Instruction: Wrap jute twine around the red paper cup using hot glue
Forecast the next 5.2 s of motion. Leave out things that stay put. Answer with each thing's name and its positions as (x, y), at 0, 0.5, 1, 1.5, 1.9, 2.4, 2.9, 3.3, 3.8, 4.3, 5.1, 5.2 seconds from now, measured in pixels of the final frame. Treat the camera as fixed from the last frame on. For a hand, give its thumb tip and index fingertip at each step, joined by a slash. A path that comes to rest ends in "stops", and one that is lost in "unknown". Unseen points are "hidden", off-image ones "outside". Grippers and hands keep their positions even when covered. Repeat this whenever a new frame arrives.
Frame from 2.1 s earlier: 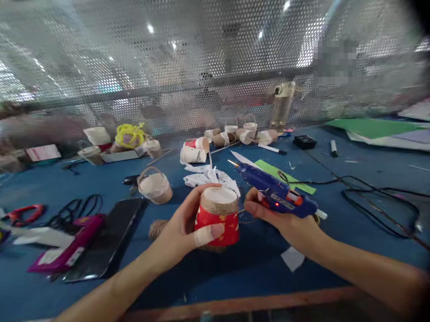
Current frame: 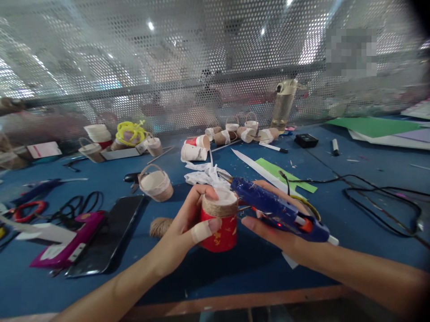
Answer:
red paper cup with twine: (220, 221) (218, 221) (217, 223) (218, 222) (214, 208) (213, 210) (216, 217) (217, 218) (217, 218) (208, 213) (202, 207) (202, 207)
blue hot glue gun: (277, 210) (274, 211) (273, 213) (273, 212) (279, 207) (280, 206) (279, 206) (278, 207) (279, 208) (294, 220) (288, 236) (289, 236)
left hand: (215, 219)/(214, 201) (215, 228)/(214, 199) (215, 222)/(214, 202) (227, 235)/(217, 199) (219, 206)/(212, 177) (215, 213)/(211, 181) (212, 216)/(215, 191) (213, 219)/(213, 198) (222, 233)/(214, 199) (215, 223)/(207, 184) (216, 216)/(199, 178) (216, 216)/(199, 179)
right hand: (241, 221)/(244, 204) (240, 226)/(244, 202) (240, 227)/(239, 197) (239, 228)/(240, 198) (243, 216)/(246, 192) (245, 218)/(247, 201) (244, 217)/(248, 202) (242, 222)/(247, 204) (242, 222)/(249, 205) (259, 221)/(273, 227) (264, 226)/(282, 232) (264, 223)/(282, 230)

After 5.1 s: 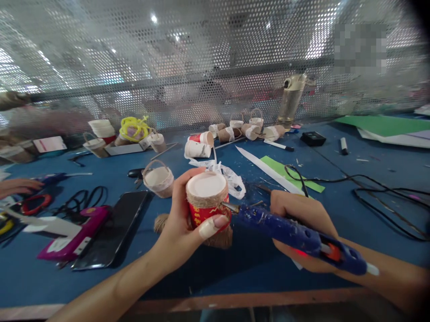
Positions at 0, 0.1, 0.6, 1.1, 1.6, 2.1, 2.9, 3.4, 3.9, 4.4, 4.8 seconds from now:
red paper cup with twine: (208, 204) (208, 204) (207, 202) (208, 201) (208, 203) (219, 207) (220, 211) (221, 208) (225, 211) (227, 212) (228, 217)
blue hot glue gun: (298, 236) (298, 236) (299, 232) (297, 228) (296, 227) (290, 205) (288, 205) (313, 215) (298, 201) (311, 203) (297, 199)
left hand: (222, 214)/(205, 174) (222, 214)/(204, 175) (219, 211)/(205, 172) (207, 206)/(204, 166) (207, 206)/(206, 165) (228, 212)/(219, 178) (234, 217)/(222, 191) (235, 216)/(224, 189) (234, 220)/(224, 192) (232, 218)/(222, 195) (234, 225)/(224, 198)
right hand: (271, 225)/(291, 232) (272, 222)/(291, 229) (272, 222)/(293, 228) (270, 222)/(292, 226) (271, 222)/(290, 227) (251, 229)/(257, 206) (251, 219)/(259, 209) (261, 208)/(275, 208) (252, 212)/(264, 207) (253, 215)/(268, 211) (252, 212)/(263, 206)

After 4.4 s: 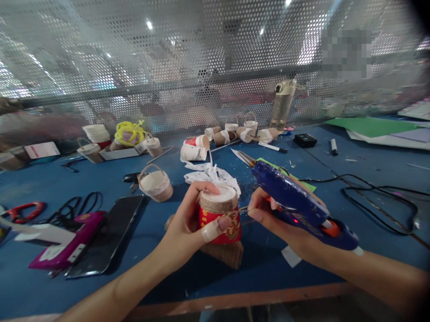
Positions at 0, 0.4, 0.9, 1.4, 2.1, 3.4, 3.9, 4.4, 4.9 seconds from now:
red paper cup with twine: (220, 214) (221, 218) (222, 219) (222, 222) (220, 224) (237, 214) (227, 219) (216, 213) (228, 236)
blue hot glue gun: (298, 202) (286, 199) (279, 196) (276, 196) (272, 193) (289, 185) (272, 198) (267, 190) (286, 183)
jute twine spool: (216, 250) (216, 250) (216, 250) (216, 250) (216, 250) (206, 184) (225, 178) stops
left hand: (225, 219)/(216, 198) (227, 226)/(218, 200) (229, 227)/(219, 203) (227, 233)/(222, 200) (221, 229)/(222, 196) (186, 193)/(214, 187) (237, 258)/(230, 186) (210, 213)/(221, 186) (216, 246)/(238, 200)
right hand: (246, 216)/(259, 212) (245, 213)/(255, 206) (241, 214)/(258, 207) (239, 221)/(255, 205) (238, 219)/(252, 210) (249, 220)/(239, 184) (241, 233)/(249, 187) (241, 216)/(244, 199) unknown

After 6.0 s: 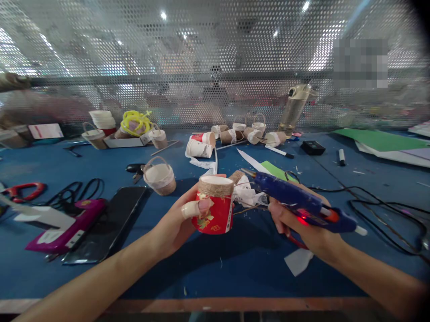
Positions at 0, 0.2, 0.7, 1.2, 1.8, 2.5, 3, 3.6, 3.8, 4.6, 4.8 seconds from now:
red paper cup with twine: (214, 206) (210, 214) (214, 209) (213, 211) (214, 210) (213, 208) (211, 208) (212, 210) (210, 209) (224, 216) (224, 216)
blue hot glue gun: (302, 202) (307, 178) (310, 234) (301, 238) (301, 244) (299, 242) (300, 238) (303, 239) (301, 235) (290, 219) (293, 219)
left hand: (210, 201)/(222, 185) (198, 211)/(225, 179) (209, 204)/(219, 175) (208, 206)/(215, 180) (212, 209)/(215, 181) (211, 209)/(213, 179) (203, 204)/(215, 175) (203, 195)/(215, 180) (199, 192)/(214, 177) (223, 211)/(221, 189) (225, 211)/(221, 188)
right hand: (266, 208)/(273, 207) (278, 180)/(277, 190) (273, 229)/(291, 238) (274, 224)/(289, 238) (274, 227)/(290, 241) (276, 227)/(292, 240) (272, 233)/(290, 237) (275, 228)/(289, 239) (274, 227)/(289, 238) (246, 237)/(256, 217) (247, 237)/(259, 219)

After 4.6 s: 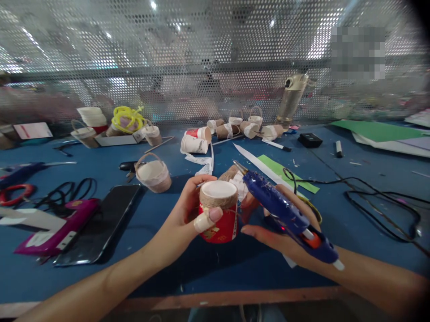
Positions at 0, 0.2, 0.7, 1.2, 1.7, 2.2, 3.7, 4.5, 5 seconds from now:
red paper cup with twine: (218, 212) (219, 212) (217, 212) (222, 217) (226, 220) (229, 222) (236, 205) (241, 233) (240, 221)
blue hot glue gun: (286, 213) (289, 213) (293, 204) (281, 189) (278, 187) (276, 189) (287, 203) (305, 228) (300, 220)
jute twine spool: (229, 174) (229, 174) (229, 174) (229, 174) (229, 174) (229, 174) (229, 174) (224, 170) (215, 171)
left hand: (218, 207)/(216, 185) (219, 207)/(216, 184) (216, 207)/(214, 184) (222, 208)/(220, 189) (222, 212)/(224, 198) (220, 216)/(225, 200) (203, 186)/(224, 180) (206, 196)/(219, 180) (208, 190)/(218, 185)
right hand: (242, 232)/(251, 212) (242, 233)/(254, 214) (251, 216)/(263, 211) (246, 208)/(263, 208) (246, 202)/(254, 209) (242, 209)/(254, 210) (247, 235)/(253, 182) (260, 256)/(273, 233) (258, 256)/(272, 221)

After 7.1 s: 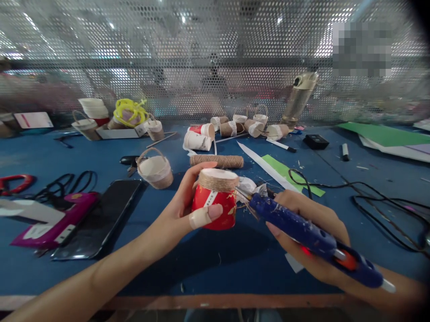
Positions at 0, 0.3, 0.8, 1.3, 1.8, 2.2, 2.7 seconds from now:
left hand: (226, 203)/(217, 168) (225, 208)/(213, 167) (225, 212)/(210, 166) (223, 209)/(211, 166) (217, 209)/(210, 164) (221, 211)/(214, 165) (213, 209)/(215, 166)
right hand: (274, 220)/(283, 234) (276, 223)/(291, 239) (277, 221)/(291, 239) (274, 226)/(295, 239) stops

